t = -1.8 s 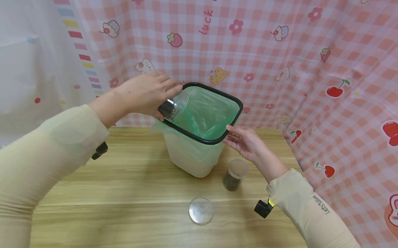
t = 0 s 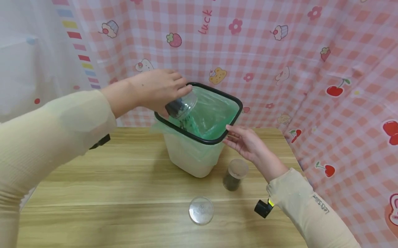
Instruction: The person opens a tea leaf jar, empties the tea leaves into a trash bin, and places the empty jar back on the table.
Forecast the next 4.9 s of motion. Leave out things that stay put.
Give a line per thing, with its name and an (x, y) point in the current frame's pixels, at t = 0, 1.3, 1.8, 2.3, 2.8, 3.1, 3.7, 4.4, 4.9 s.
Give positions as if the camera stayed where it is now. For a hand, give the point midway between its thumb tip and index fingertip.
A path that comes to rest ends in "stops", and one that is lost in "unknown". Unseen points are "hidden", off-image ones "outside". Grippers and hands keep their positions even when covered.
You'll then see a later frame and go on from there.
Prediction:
wide clear plastic jar: (180, 103) (177, 107) (177, 107) (179, 106) (179, 103) (180, 103) (181, 114) (180, 108) (178, 114)
left hand: (180, 104) (176, 107) (177, 106) (178, 104) (179, 102) (179, 102) (187, 107) (186, 113) (180, 112)

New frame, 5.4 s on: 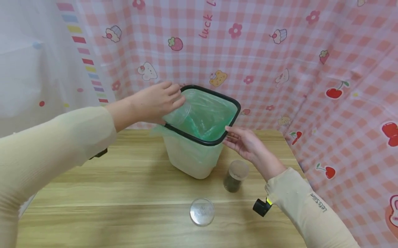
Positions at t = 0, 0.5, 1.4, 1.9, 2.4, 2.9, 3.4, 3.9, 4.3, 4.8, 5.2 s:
wide clear plastic jar: (175, 113) (168, 109) (142, 102) (134, 117) (136, 145) (145, 160) (148, 166) stops
left hand: (175, 113) (169, 109) (144, 103) (136, 117) (138, 143) (147, 159) (148, 164) (150, 167) (150, 168) (151, 167) (146, 170)

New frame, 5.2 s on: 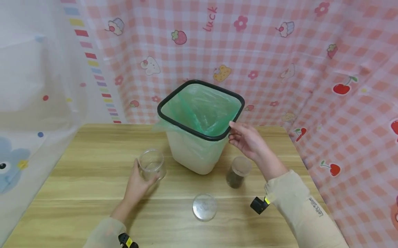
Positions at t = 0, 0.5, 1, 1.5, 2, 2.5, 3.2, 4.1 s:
tall clear tea jar: (238, 174) (238, 174) (238, 174) (238, 174) (238, 174) (235, 174) (232, 176) (213, 183)
small clear screw lid: (241, 165) (241, 165) (241, 165) (241, 165) (241, 165) (241, 165) (239, 168) (222, 175)
left hand: (149, 165) (152, 170) (177, 171) (203, 179) (223, 174) (233, 170) (232, 171) (215, 179)
right hand: (228, 125) (229, 126) (236, 133) (243, 147) (240, 156) (237, 159) (235, 162) (220, 169)

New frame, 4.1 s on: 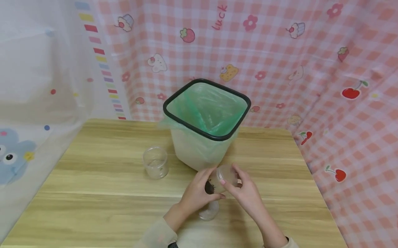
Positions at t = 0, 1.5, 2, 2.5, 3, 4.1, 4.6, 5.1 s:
tall clear tea jar: (217, 183) (207, 192) (207, 193) (203, 210) (200, 202) (200, 189) (195, 205) (197, 218)
small clear screw lid: (226, 176) (217, 182) (217, 183) (216, 189) (214, 182) (211, 180) (210, 192) (211, 201)
left hand: (219, 179) (213, 186) (214, 186) (211, 195) (209, 189) (204, 182) (204, 198) (204, 208)
right hand: (224, 169) (208, 174) (206, 175) (204, 183) (206, 172) (205, 174) (202, 189) (202, 199)

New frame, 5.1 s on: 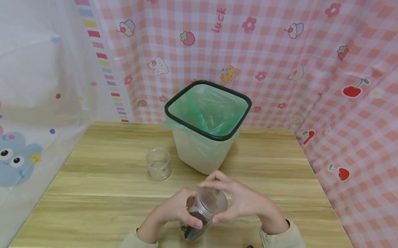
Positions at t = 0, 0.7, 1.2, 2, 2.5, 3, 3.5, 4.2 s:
tall clear tea jar: (199, 217) (199, 180) (202, 188) (200, 214) (196, 184) (195, 191) (191, 207) (191, 202)
small clear screw lid: (212, 200) (206, 170) (212, 176) (210, 193) (204, 174) (206, 183) (206, 197) (204, 184)
left hand: (207, 208) (203, 176) (208, 184) (208, 199) (200, 180) (201, 187) (201, 199) (200, 192)
right hand: (204, 199) (211, 166) (205, 172) (209, 183) (206, 171) (204, 177) (205, 191) (208, 179)

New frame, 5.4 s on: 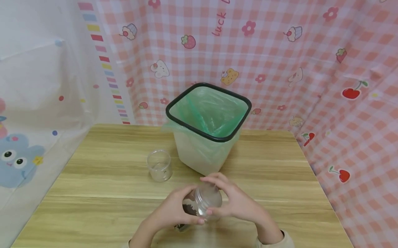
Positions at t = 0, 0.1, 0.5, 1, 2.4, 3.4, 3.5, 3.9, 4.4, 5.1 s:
tall clear tea jar: (193, 208) (192, 214) (193, 213) (195, 192) (194, 198) (193, 200) (190, 203) (189, 206) (188, 208) (187, 199)
small clear screw lid: (208, 197) (209, 201) (209, 198) (205, 184) (205, 190) (206, 193) (204, 195) (203, 198) (205, 197) (225, 189)
left hand: (203, 200) (203, 205) (202, 205) (200, 187) (200, 195) (199, 197) (199, 198) (199, 201) (197, 200) (191, 193)
right hand: (202, 191) (202, 196) (206, 190) (206, 175) (206, 180) (200, 187) (199, 188) (200, 192) (207, 189) (219, 185)

